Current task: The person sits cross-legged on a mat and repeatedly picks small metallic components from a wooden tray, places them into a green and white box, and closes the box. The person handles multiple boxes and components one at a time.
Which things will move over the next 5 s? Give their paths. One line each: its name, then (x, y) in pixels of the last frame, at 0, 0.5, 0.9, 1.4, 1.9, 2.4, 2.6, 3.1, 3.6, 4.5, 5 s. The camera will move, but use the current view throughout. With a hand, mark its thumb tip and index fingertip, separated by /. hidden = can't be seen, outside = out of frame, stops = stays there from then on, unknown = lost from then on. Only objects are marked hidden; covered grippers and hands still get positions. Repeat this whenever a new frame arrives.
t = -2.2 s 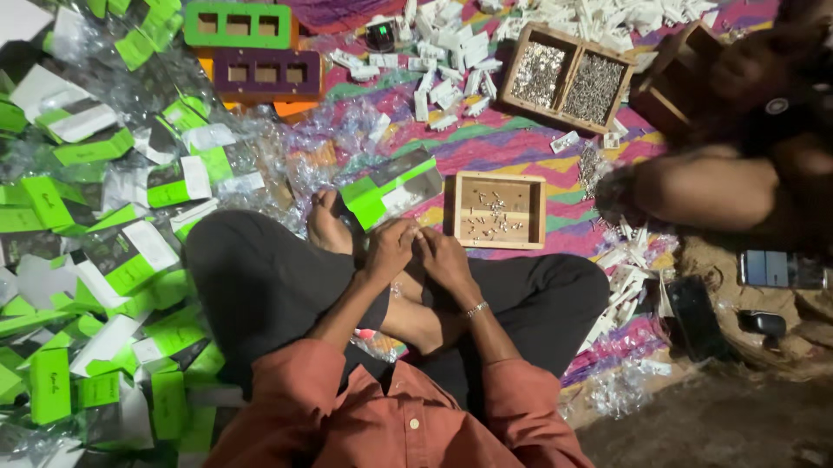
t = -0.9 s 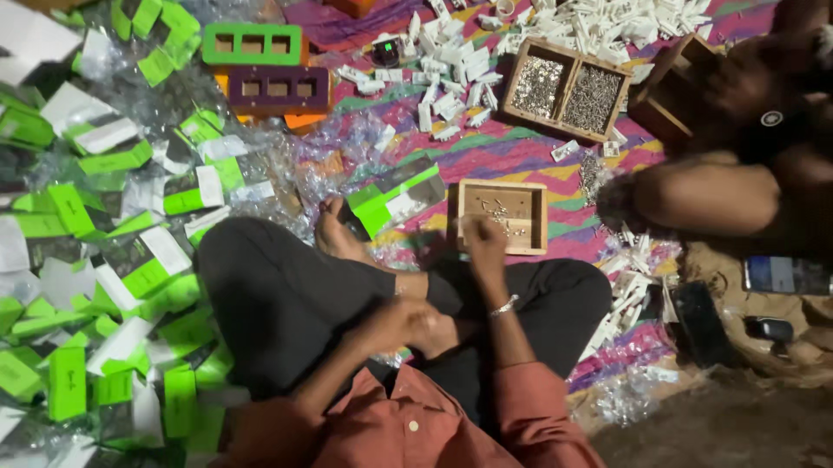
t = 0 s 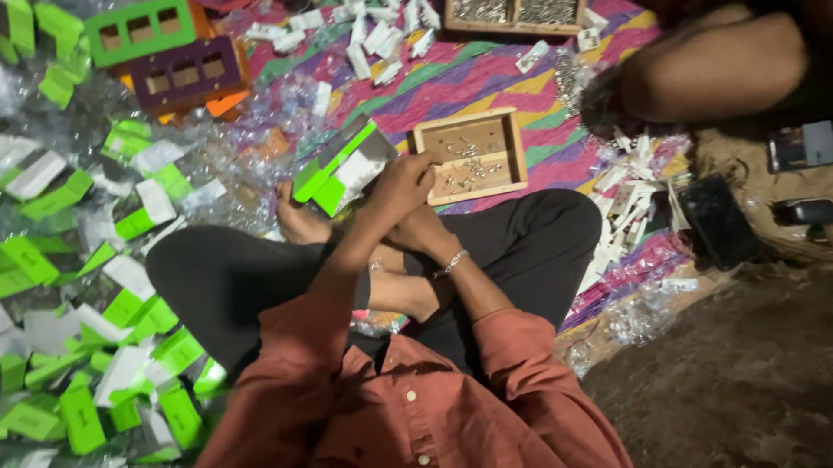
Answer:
green and white cardboard box: (345, 166) (345, 166) (345, 166) (345, 166) (303, 143) (283, 152) (283, 152) (281, 152) (287, 152) (283, 160) (283, 160)
left hand: (434, 167)/(440, 154) (139, 286)/(116, 283) (345, 237)/(344, 216) (357, 220)/(366, 208) (301, 208)/(299, 206) (124, 206)/(105, 191) (244, 209)/(239, 201) (309, 144)/(311, 130) (304, 160)/(308, 150) (314, 195)/(323, 189) (314, 193)/(325, 198)
right hand: (370, 223)/(374, 198) (338, 234)/(361, 223) (352, 186)/(351, 197) (381, 149)/(384, 166) (378, 160)/(380, 169) (367, 165)/(370, 172) (363, 168)/(368, 174) (364, 171)/(368, 178) (361, 182)/(369, 185) (321, 194)/(324, 201) (323, 195)/(323, 196)

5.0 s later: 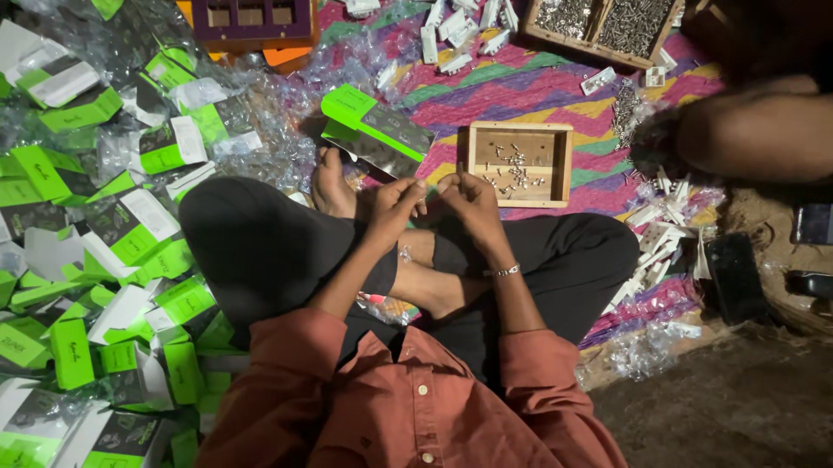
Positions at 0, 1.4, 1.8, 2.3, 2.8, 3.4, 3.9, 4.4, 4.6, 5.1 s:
small clear packet of metal parts: (422, 190) (454, 240) (426, 207) (433, 205) (439, 203) (447, 203) (439, 238) hidden hidden hidden
left hand: (423, 183)/(430, 190) (452, 241)/(453, 231) (436, 209)/(439, 203) (429, 260)/(425, 253) (445, 206)/(442, 214) (447, 206)/(437, 216) (451, 249)/(445, 234) (571, 170)/(563, 169) (586, 162)/(573, 163) (458, 236)/(454, 226)
right hand: (441, 188)/(439, 190) (449, 193)/(450, 193) (424, 211)/(430, 209) (473, 176)/(468, 186) (442, 196)/(441, 206) (457, 178)/(451, 186) (449, 225)/(445, 214) (449, 230)/(453, 206) (458, 226)/(460, 206) (450, 232)/(455, 226)

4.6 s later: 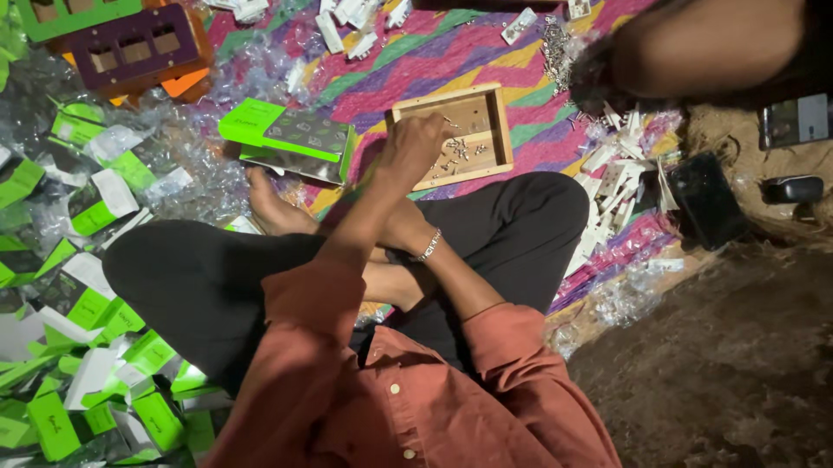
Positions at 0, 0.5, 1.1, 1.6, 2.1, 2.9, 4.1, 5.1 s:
green and white cardboard box: (289, 140) (289, 140) (289, 140) (287, 134) (255, 118) (270, 129) (311, 141) (311, 141)
small yellow hand tool: hidden hidden hidden (244, 32) outside hidden hidden hidden
left hand: (457, 119)/(446, 123) (337, 229)/(332, 220) (288, 187)/(285, 188) (280, 173)/(271, 171) (186, 148)/(179, 139) (228, 148)/(212, 132) (300, 204)/(298, 193) (293, 200)/(306, 186)
right hand: (345, 217)/(347, 195) (347, 223)/(357, 215) (327, 220)/(342, 212) (284, 28)/(277, 22) outside (257, 175)/(263, 165) (297, 203)/(296, 198) (298, 208)/(300, 194)

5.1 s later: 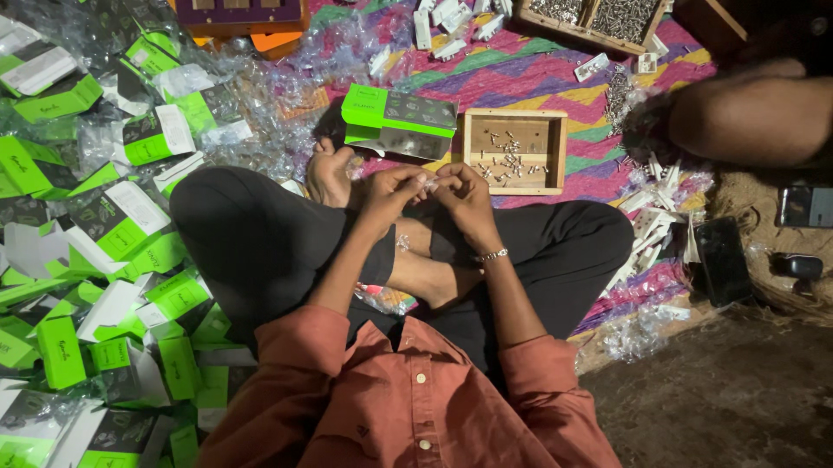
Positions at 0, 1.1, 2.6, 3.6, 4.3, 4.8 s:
small clear packet of metal parts: (428, 185) (430, 182) (394, 202) (252, 235) (320, 232) (367, 212)
left hand: (429, 173)/(437, 164) (434, 177)/(437, 176) outside outside (298, 369)/(303, 366) (360, 342)/(360, 339)
right hand: (428, 182)/(433, 170) (431, 171)/(431, 178) (392, 198)/(395, 209) (253, 233)/(257, 239) (324, 228)/(325, 232) (365, 210)/(366, 207)

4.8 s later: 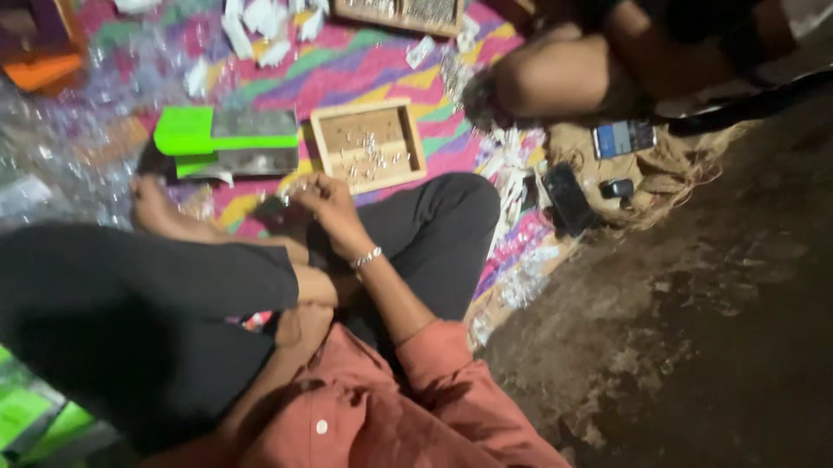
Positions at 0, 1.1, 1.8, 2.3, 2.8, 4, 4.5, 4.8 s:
small clear packet of metal parts: (298, 191) (337, 167) (326, 164) (310, 186) (294, 208) (281, 207) (284, 205) (290, 201)
left hand: (319, 317)/(318, 316) (207, 165)/(221, 162) outside (266, 172)/(262, 162) (298, 213)/(298, 212) (295, 203)/(297, 203) (299, 209)/(305, 203) (298, 203)/(295, 208)
right hand: (296, 190)/(296, 187) (343, 165)/(344, 164) (329, 159)/(330, 161) (320, 177)/(316, 174) (293, 198)/(292, 203) (284, 205)/(278, 197) (281, 205)/(280, 219) (288, 193)/(291, 213)

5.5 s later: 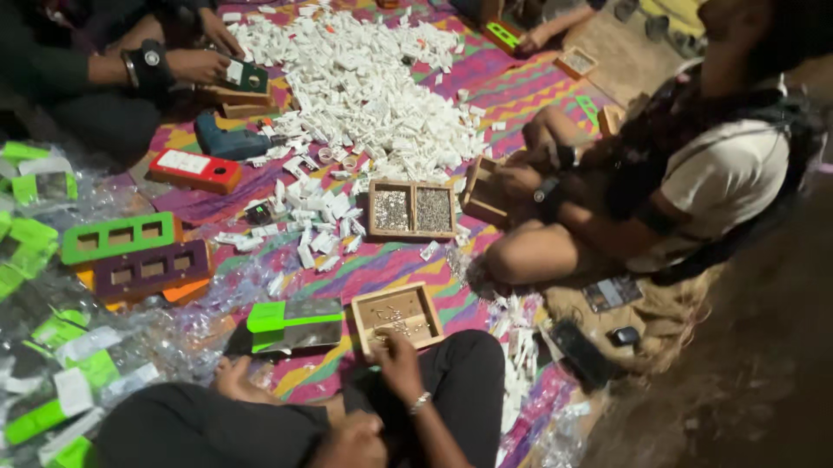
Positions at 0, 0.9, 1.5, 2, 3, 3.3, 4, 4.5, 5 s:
green and white cardboard box: (295, 326) (295, 326) (295, 326) (295, 326) (295, 326) (295, 326) (302, 324) (265, 311) (287, 311)
left hand: (381, 429)/(384, 426) (417, 309)/(425, 281) (418, 301)/(419, 296) (408, 311)/(416, 301) (251, 380)/(244, 377) (306, 313)/(304, 292) (297, 312)/(300, 300) (268, 296)/(275, 286) (287, 303)/(287, 291)
right hand: (375, 347)/(377, 337) (369, 370)/(366, 355) (362, 371)/(362, 360) (359, 367)/(360, 346) (345, 390)/(346, 380) (338, 377)/(334, 368) (323, 299)/(320, 304) (196, 226)/(185, 219) (251, 215)/(252, 211)

